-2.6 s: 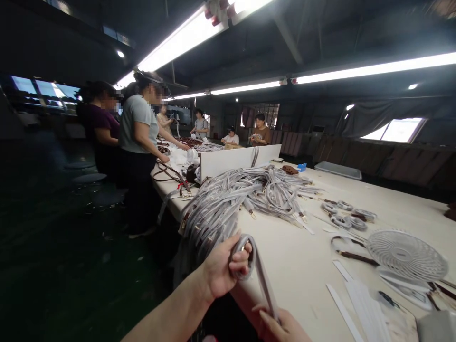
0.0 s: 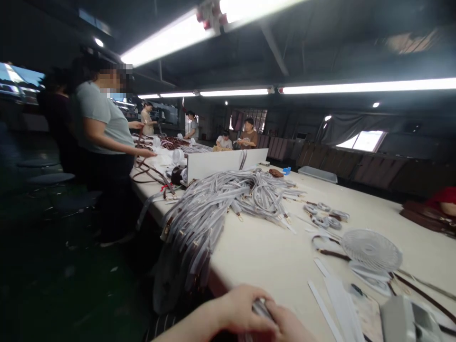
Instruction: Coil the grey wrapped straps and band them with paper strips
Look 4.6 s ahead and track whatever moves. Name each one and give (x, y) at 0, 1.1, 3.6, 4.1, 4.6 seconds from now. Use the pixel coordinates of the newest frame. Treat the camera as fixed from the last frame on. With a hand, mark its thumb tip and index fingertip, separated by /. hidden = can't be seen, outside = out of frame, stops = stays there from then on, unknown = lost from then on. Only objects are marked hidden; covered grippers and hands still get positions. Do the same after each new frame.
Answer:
grey wrapped strap: (261, 311) (253, 338) hidden hidden (237, 317)
left hand: (274, 331)/(273, 311) (261, 303)/(259, 312) unknown
right hand: (258, 317)/(255, 308) (261, 337)/(251, 328) unknown

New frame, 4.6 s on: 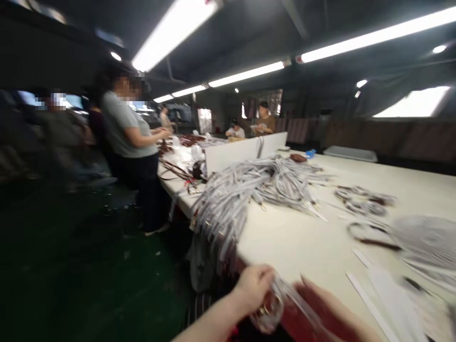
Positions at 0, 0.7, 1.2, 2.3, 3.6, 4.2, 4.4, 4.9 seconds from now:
grey wrapped strap: (271, 304) (279, 301) (284, 336) outside outside outside outside outside
white paper strip: hidden hidden hidden (364, 292) (353, 279) (331, 311) (320, 327) outside
left hand: (277, 278)/(279, 283) (274, 265)/(277, 271) (274, 297)/(279, 305) outside outside outside outside outside
right hand: (291, 272)/(285, 289) (283, 292)/(275, 295) (277, 333)/(283, 338) (359, 316)/(359, 315) (364, 289)/(364, 297) outside outside (288, 336)/outside

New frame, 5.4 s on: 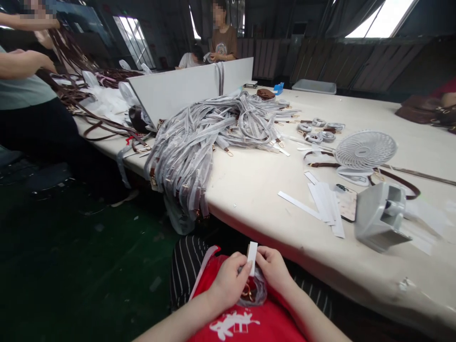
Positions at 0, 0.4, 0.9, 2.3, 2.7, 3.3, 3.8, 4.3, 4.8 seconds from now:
grey wrapped strap: (253, 287) (257, 286) (255, 285) hidden (266, 248) (264, 245) (263, 247) (265, 244) (262, 241)
white paper strip: (252, 257) (254, 259) (253, 268) hidden (267, 253) (267, 251) (264, 249) (264, 247) (255, 235)
left hand: (252, 260)/(250, 275) (254, 269)/(250, 258) (257, 274)/(255, 269) unknown
right hand: (249, 250)/(249, 260) (253, 264)/(263, 268) (258, 268)/(255, 271) (392, 239)/(385, 246) (380, 242)/(372, 245) (278, 260)/(276, 269) (272, 259)/(269, 264) (269, 253)/(274, 269) (265, 254)/(266, 268)

